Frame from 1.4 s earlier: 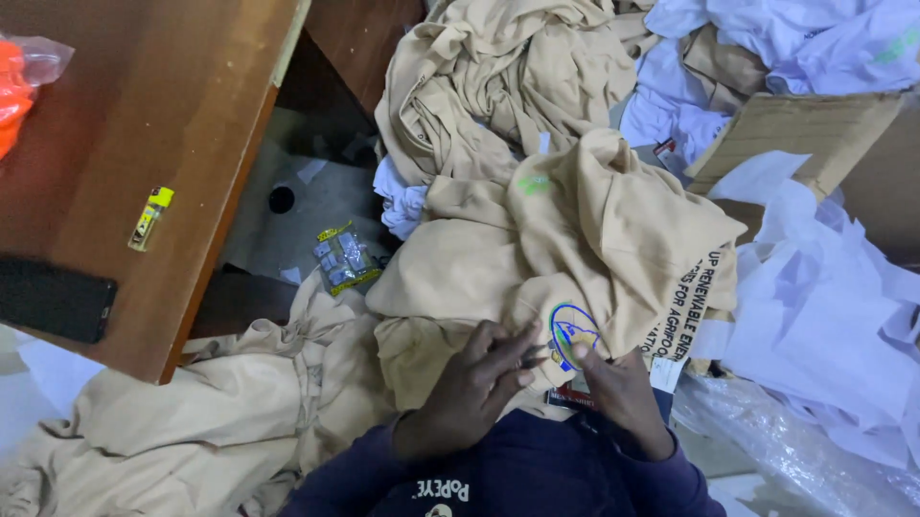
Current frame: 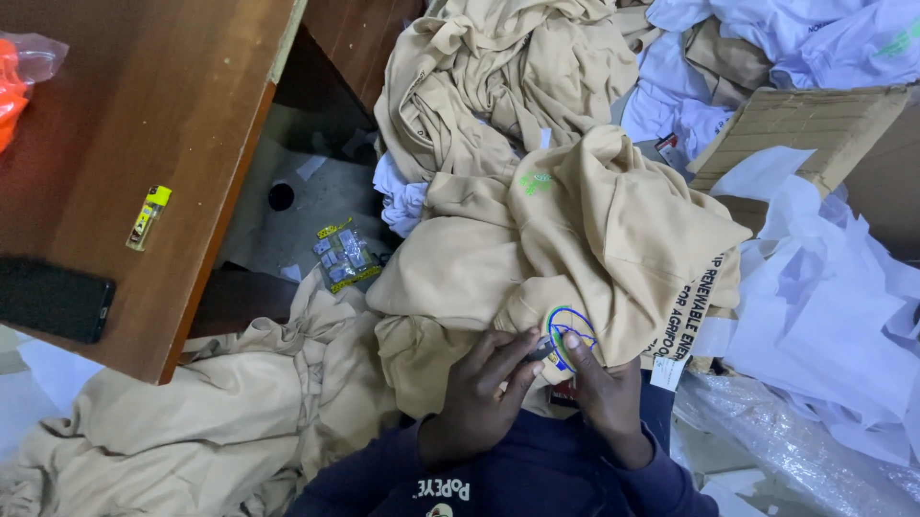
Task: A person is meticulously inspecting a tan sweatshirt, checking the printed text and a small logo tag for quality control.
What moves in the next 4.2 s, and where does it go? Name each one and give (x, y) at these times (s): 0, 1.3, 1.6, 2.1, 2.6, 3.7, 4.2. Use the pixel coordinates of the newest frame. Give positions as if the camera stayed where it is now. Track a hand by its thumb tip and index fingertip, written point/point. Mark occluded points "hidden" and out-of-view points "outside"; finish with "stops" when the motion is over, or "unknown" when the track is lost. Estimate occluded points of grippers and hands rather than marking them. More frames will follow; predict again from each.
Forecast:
right hand: (568, 334)/(574, 303) (571, 336)/(567, 315) (568, 339)/(576, 311) (571, 336)/(575, 311) (567, 338)/(569, 317) (583, 323)/(584, 304) (580, 327)/(575, 311)

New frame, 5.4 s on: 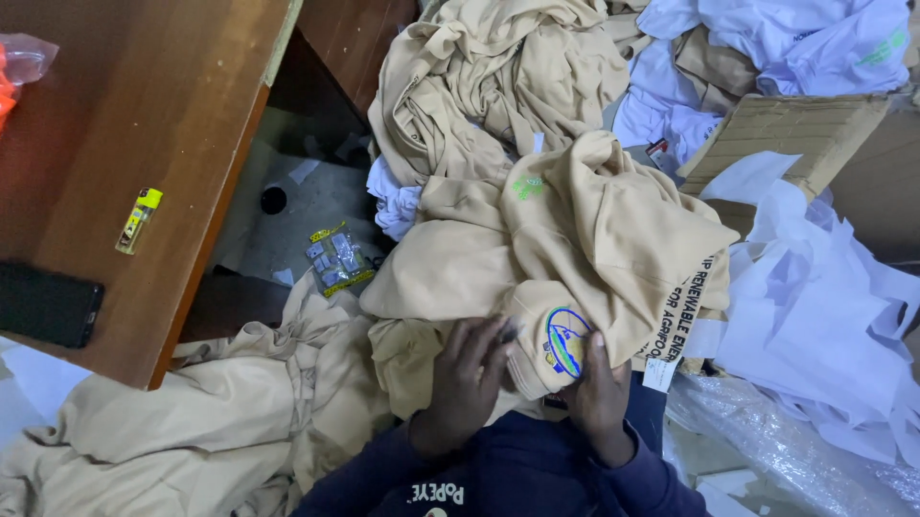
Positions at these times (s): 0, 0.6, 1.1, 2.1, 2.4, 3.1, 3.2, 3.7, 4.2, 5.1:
tan sweatshirt with green and blue logos: (598, 264) (597, 263) (600, 264) (610, 273) (605, 270) (602, 267) (603, 269) (606, 276) (590, 326) (520, 299)
small metal thread snips: (506, 333) hidden hidden (559, 372) (552, 373) (550, 367) (543, 366) (549, 371) hidden hidden
left hand: (506, 343)/(505, 316) (537, 364)/(568, 343) (512, 336)/(517, 288) (549, 383)/(559, 352) (543, 384)/(556, 352) (541, 377)/(559, 359) (535, 376)/(550, 348) (538, 382)/(552, 349) (520, 390)/(550, 346) (366, 245)/(390, 240)
right hand: (599, 336)/(606, 305) (597, 336)/(592, 312) (583, 345)/(593, 320) (582, 329)/(569, 338) (578, 329)/(566, 323) (573, 331)/(567, 320) (575, 333)/(576, 312) (575, 336)/(571, 313) (523, 471)/(505, 427) (556, 320)/(572, 279)

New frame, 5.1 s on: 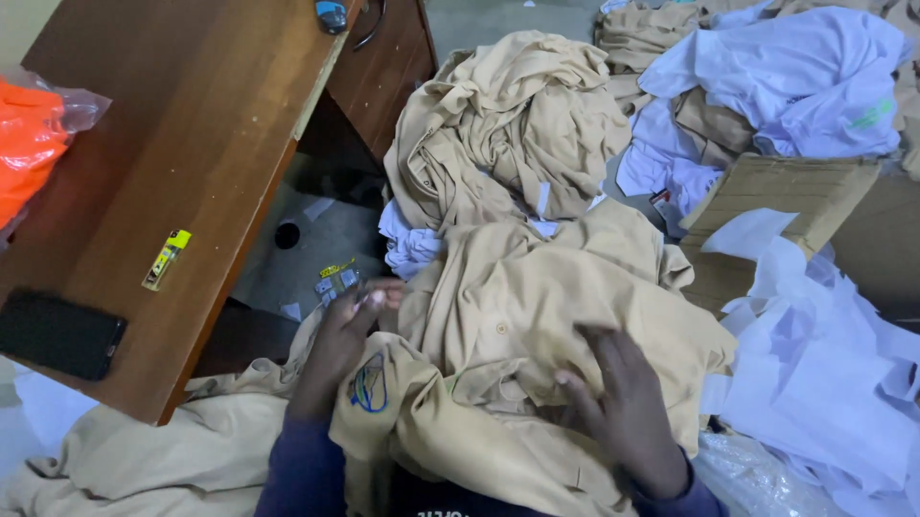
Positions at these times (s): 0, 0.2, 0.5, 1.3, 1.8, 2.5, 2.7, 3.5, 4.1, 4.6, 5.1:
tan sweatshirt with green and blue logos: (525, 352) (512, 341) (513, 324) (434, 418) stops
tan sweatshirt with black lettering: (453, 187) (453, 187) (455, 192) (549, 269) (544, 283) (552, 331) (546, 351) (581, 346) (575, 362) (574, 384) (579, 379)
small metal thread snips: hidden hidden hidden (497, 371) (420, 347) (588, 475) (569, 512) (550, 497) outside (534, 488) (547, 492)
left hand: (380, 291)/(402, 286) (435, 231)/(442, 236) (430, 181)/(437, 175) (480, 356)/(514, 357) (432, 343)/(429, 312) (565, 447)/(629, 440) (565, 484)/(614, 489) (554, 488)/(597, 500) outside (554, 514)/(559, 454) (541, 505)/(547, 474)
right hand: (559, 371)/(575, 331) (511, 350)/(515, 302) (509, 349)/(514, 301) (582, 337)/(583, 299) (623, 347)/(593, 311) (632, 458)/(601, 436) (644, 398)/(617, 372) (631, 329)/(591, 302) (582, 431)/(567, 402) outside/(547, 467) (574, 489)/(565, 469)

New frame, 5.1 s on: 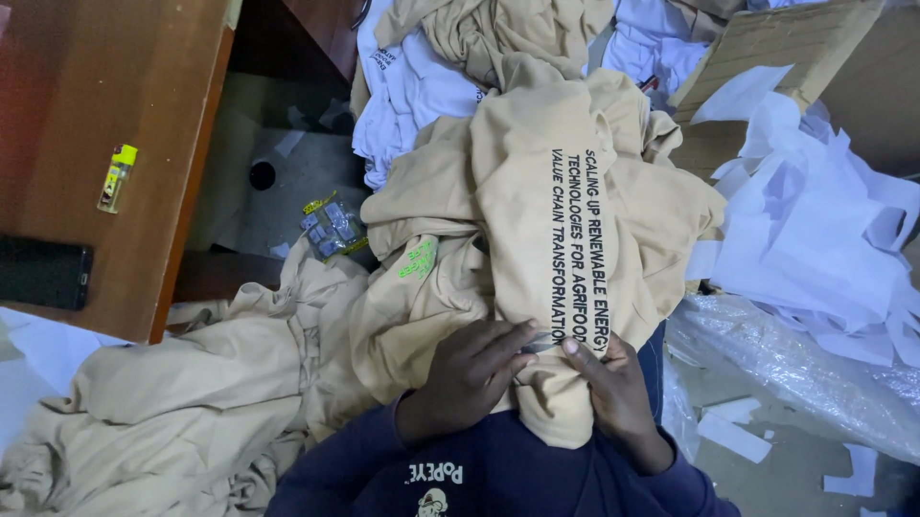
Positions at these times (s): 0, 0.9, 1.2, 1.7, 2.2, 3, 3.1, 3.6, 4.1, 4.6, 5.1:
small metal thread snips: (536, 343) (547, 343) (542, 335) (542, 329) (541, 331) (542, 328) (541, 325) stops
left hand: (532, 357)/(535, 325) (538, 354)/(547, 324) (534, 346)/(541, 316) (534, 341)/(541, 310) (532, 343)/(541, 312) (530, 339)/(538, 314) (529, 337)/(539, 315) (528, 334)/(535, 303) stops

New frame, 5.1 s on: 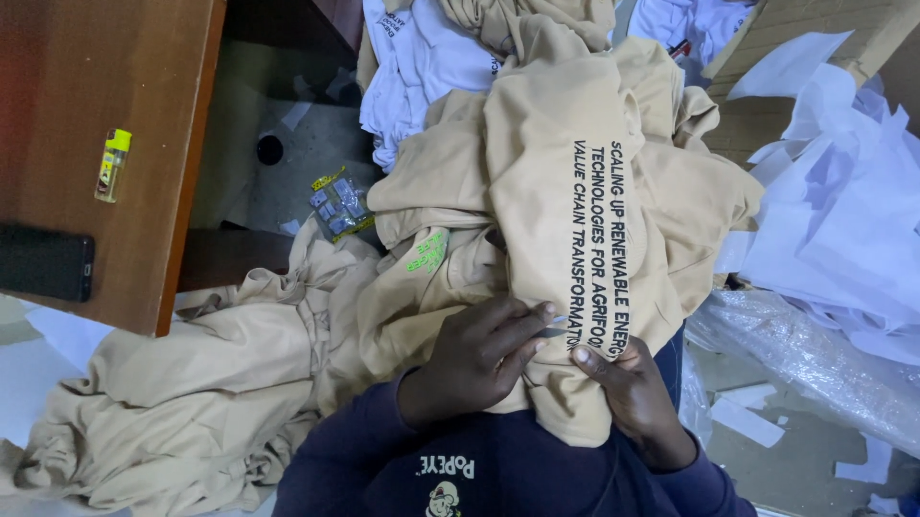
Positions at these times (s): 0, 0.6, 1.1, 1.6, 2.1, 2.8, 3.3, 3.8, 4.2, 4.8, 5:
small metal thread snips: (551, 329) (551, 330) (552, 328) (552, 328) (551, 326) (550, 322) (545, 327) (586, 364) stops
left hand: (540, 338)/(551, 312) (538, 338)/(552, 309) (538, 338)/(555, 309) (540, 338)/(557, 309) (537, 339)/(556, 310) (534, 325)/(557, 311) (536, 336)/(547, 307) (579, 382)/(583, 348) (574, 385)/(578, 353) (580, 379)/(575, 350) (573, 381)/(577, 359)
right hand: (573, 350)/(556, 324) (573, 351)/(555, 335) (573, 349)/(557, 323) (574, 351)/(557, 319) (572, 351)/(557, 320) (571, 351)/(558, 319) (613, 344)/(595, 308) (609, 352)/(600, 331) (594, 368)/(608, 340) (589, 369)/(599, 340) (589, 373)/(585, 348)

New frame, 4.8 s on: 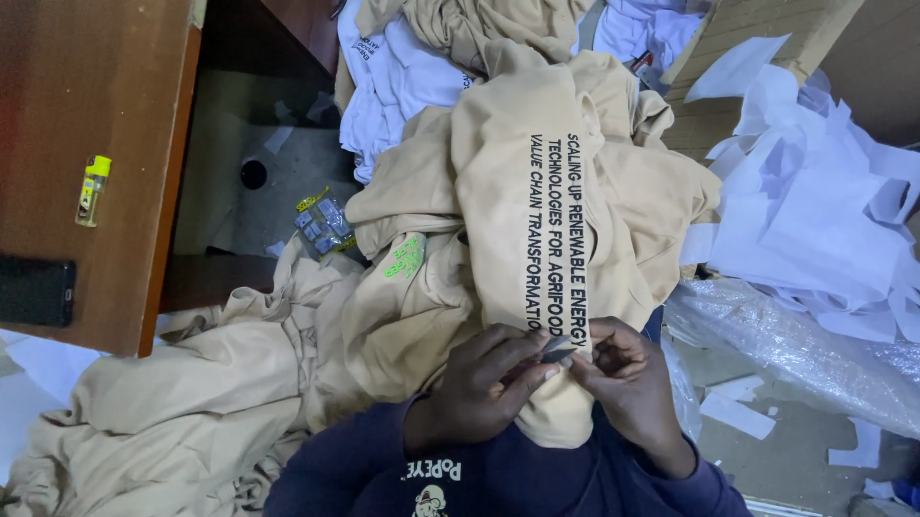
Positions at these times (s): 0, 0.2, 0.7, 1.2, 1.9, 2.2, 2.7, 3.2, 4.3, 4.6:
small metal thread snips: (555, 350) (555, 351) (545, 344) (540, 338) (538, 335) (541, 332) (534, 336) (535, 329) (521, 328) (521, 329)
left hand: (552, 367)/(546, 339) (547, 369)/(548, 347) (539, 365)/(532, 337) (533, 356)/(532, 334) (534, 351)/(532, 325) (533, 344)/(535, 331) (532, 351)/(530, 322) (534, 340)/(529, 321) (518, 343)/(516, 319) (518, 343)/(517, 323)
right hand: (565, 360)/(573, 332) (564, 363)/(560, 340) (566, 358)/(554, 329) (565, 352)/(560, 327) (579, 327)/(561, 328) (577, 328)/(552, 316) (578, 329)/(565, 327) (573, 329)/(553, 315) (580, 326)/(573, 342) (573, 325)/(542, 318)

